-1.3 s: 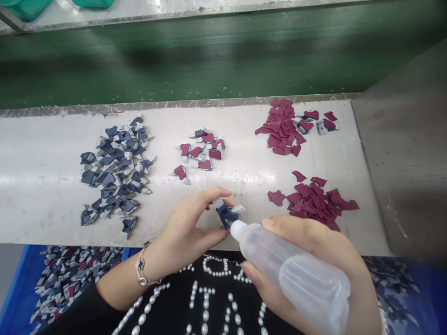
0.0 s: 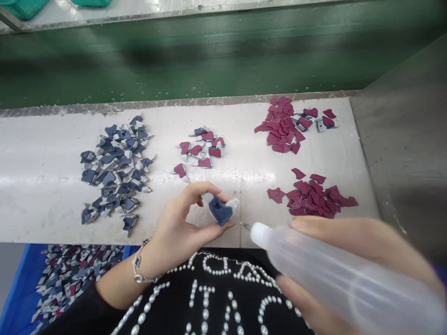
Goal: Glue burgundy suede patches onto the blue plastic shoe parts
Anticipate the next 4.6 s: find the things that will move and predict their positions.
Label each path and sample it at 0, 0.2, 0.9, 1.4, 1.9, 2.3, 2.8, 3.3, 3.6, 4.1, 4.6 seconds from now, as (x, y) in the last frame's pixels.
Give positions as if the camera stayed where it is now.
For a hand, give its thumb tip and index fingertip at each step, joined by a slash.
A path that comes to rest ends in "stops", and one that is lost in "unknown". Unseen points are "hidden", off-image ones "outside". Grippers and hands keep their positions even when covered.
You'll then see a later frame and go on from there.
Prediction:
translucent glue bottle: hidden hidden (258, 189) (245, 184) stops
blue and grey plastic shoe part: (221, 210) (213, 223) outside (215, 253) (225, 226) (224, 228) (224, 225) (228, 230) (230, 234) (231, 241) (234, 243)
burgundy suede patch: (276, 195) (276, 195) (269, 191) (266, 189) (259, 196) (257, 225) (243, 233) (236, 230) (232, 233) (234, 242) (233, 247)
left hand: (227, 221)/(221, 194) (230, 238)/(210, 210) outside (223, 263)/(217, 249) (231, 233)/(223, 223) (231, 238)/(222, 227) (230, 232)/(224, 225) (231, 239)/(228, 232) (232, 242)/(230, 239) (232, 249)/(231, 247) (233, 252)/(231, 252)

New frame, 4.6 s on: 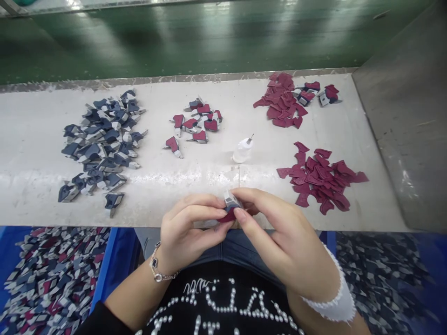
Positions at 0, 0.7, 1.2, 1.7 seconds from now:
blue and grey plastic shoe part: (229, 206) (224, 213) (229, 217) (231, 229)
burgundy suede patch: (228, 216) (227, 220) (234, 223) hidden
left hand: (228, 221)/(224, 214) (233, 230)/(223, 195) (238, 231)/(236, 216) (241, 238)/(240, 235)
right hand: (237, 210)/(227, 198) (242, 220)/(218, 204) (248, 220)/(222, 204) (245, 231)/(220, 218)

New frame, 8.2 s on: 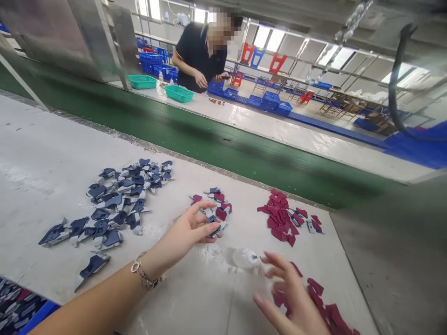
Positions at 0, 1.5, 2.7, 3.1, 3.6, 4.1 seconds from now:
translucent glue bottle: (246, 259) (280, 287) (277, 291) (281, 298) (279, 294) (276, 298)
blue and grey plastic shoe part: (215, 226) (230, 260) (229, 256) (228, 251) (229, 255) (227, 251)
left hand: (219, 220)/(216, 209) (231, 277)/(236, 243) (228, 273)/(234, 241) (225, 264)/(231, 235) (227, 269)/(235, 238) (225, 263)/(232, 236)
right hand: (255, 279)/(258, 257) (259, 275)/(275, 269) (257, 284)/(271, 271) (261, 290)/(271, 279) (258, 288)/(274, 272) (258, 290)/(271, 289)

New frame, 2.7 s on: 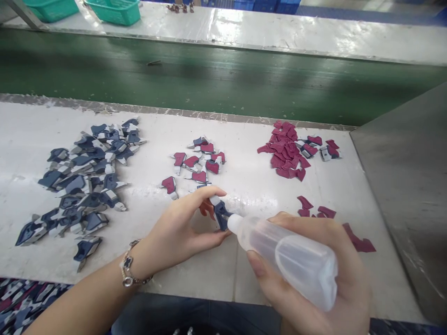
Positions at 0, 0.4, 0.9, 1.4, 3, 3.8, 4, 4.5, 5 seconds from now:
translucent glue bottle: (283, 256) (289, 265) (286, 260) (282, 264) hidden (260, 203) stops
blue and grey plastic shoe part: (221, 213) (219, 208) (221, 212) (219, 208) (217, 211) (210, 232) (210, 225) (218, 225) (229, 254)
burgundy suede patch: hidden hidden hidden hidden hidden (290, 235) (290, 235) (276, 262) (237, 267)
left hand: (223, 230)/(224, 196) (218, 221)/(220, 191) (222, 226)/(224, 193) (218, 220)/(221, 191) (221, 223)/(217, 198) (225, 251)/(205, 225) (227, 243)/(208, 221) (232, 240)/(221, 221) (231, 259)/(230, 254)
right hand: (254, 247)/(273, 234) (260, 254)/(273, 243) (255, 252)/(276, 234) (256, 255)/(273, 254) unknown

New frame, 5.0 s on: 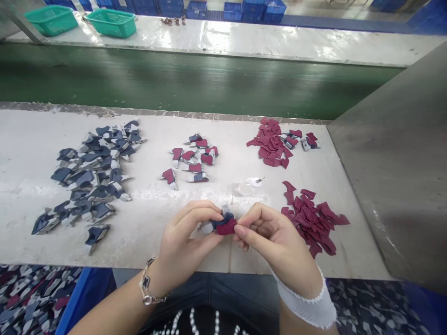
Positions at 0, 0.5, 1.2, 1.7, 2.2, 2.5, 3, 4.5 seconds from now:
blue and grey plastic shoe part: (221, 221) (223, 232) (228, 242) (227, 239) (226, 241) (228, 248) (225, 246) hidden
burgundy suede patch: (226, 227) (227, 234) (227, 255) (226, 247) (230, 250) (232, 257) (228, 252) hidden
left hand: (223, 227)/(221, 219) (225, 246)/(224, 233) (226, 263)/(227, 251) (222, 253)/(217, 246) (233, 254)/(229, 233) (236, 264)/(229, 251) (234, 258)/(234, 246) (131, 199)/(131, 181)
right hand: (231, 230)/(241, 231) (231, 237)/(245, 229) (233, 242)/(229, 239) (239, 249)/(218, 220) (251, 250)/(218, 225) (249, 254)/(217, 234) (240, 255)/(213, 231) (244, 194)/(250, 181)

